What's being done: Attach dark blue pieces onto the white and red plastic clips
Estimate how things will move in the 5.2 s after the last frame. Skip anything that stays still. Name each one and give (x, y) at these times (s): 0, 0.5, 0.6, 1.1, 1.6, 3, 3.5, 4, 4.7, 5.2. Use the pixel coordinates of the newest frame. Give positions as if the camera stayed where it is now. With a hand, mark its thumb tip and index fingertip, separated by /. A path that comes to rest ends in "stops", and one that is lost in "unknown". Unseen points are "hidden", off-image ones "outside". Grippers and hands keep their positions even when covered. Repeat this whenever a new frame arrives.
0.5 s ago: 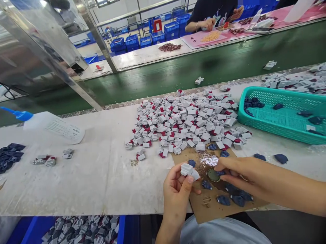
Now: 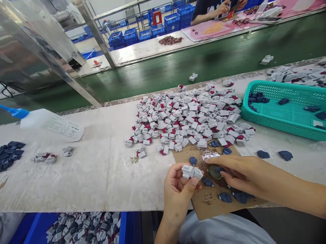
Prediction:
white and red plastic clip: (192, 172) (192, 174) (195, 176) (197, 178) (202, 185) (191, 179) (195, 180) (164, 172) (116, 154) (130, 165)
dark blue plastic piece: (218, 169) (219, 170) (215, 171) (213, 173) (213, 181) (201, 183) (204, 183) (169, 172) (111, 150) (129, 158)
white and red plastic clip: (193, 77) (193, 77) (193, 77) (193, 77) (193, 77) (193, 77) (193, 77) (193, 77) (133, 96) (158, 121)
left hand: (199, 175)/(190, 168) (200, 177)/(191, 171) (202, 179)/(192, 171) (206, 183)/(195, 172) (210, 192)/(202, 179) (176, 168)/(186, 157) (184, 170)/(195, 171) (153, 162)/(163, 155) (104, 153)/(115, 145) (115, 157)/(127, 151)
right hand: (222, 172)/(211, 170) (221, 172)/(227, 177) (219, 173)/(227, 179) (215, 175)/(216, 176) (213, 183)/(215, 188) (182, 138)/(172, 165) (177, 131)/(165, 165) (137, 125)/(140, 153) (129, 99)/(129, 95) (152, 123)/(151, 122)

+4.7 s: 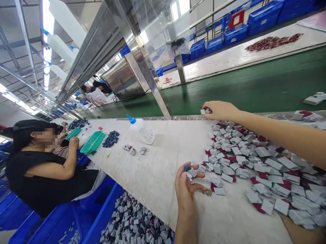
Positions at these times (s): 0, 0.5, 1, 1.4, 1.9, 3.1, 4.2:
white and red plastic clip: (192, 174) (215, 200) outside outside outside hidden hidden
dark blue plastic piece: (187, 167) (216, 190) (242, 213) outside outside hidden hidden
white and red plastic clip: (206, 111) (271, 166) (285, 184) (304, 207) outside hidden hidden
white and red plastic clip: (316, 99) (316, 99) (316, 99) (316, 99) (316, 99) (219, 101) hidden
left hand: (184, 169)/(188, 162) (205, 185)/(208, 179) (268, 236)/outside outside (267, 243)/outside (223, 102)/(219, 99) (256, 136)/(253, 129)
right hand: (204, 115)/(204, 110) (265, 164)/(260, 161) (269, 189)/(275, 210) outside (298, 185)/(289, 216) outside outside

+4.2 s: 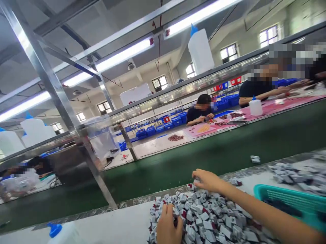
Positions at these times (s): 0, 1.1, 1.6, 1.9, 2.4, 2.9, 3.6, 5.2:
white and red plastic clip: (255, 159) (255, 159) (255, 159) (255, 159) (255, 159) (255, 159) (246, 177) outside
right hand: (193, 185)/(193, 181) (200, 224)/(198, 212) (205, 228)/(200, 213) (206, 227)/(201, 212) (206, 222)/(205, 219) (207, 218)/(202, 213) (255, 193)/(269, 199) unknown

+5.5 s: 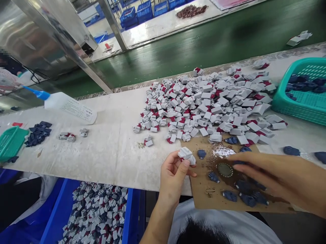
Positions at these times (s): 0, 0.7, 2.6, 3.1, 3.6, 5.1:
white and red plastic clip: (186, 156) (201, 172) (206, 168) hidden hidden hidden
white and red plastic clip: (299, 38) (299, 38) (299, 38) (299, 38) hidden (193, 168)
dark blue plastic piece: (238, 163) hidden (213, 175) hidden hidden hidden
left hand: (190, 159)/(187, 153) (211, 179)/(199, 171) (191, 160)/(197, 164) unknown

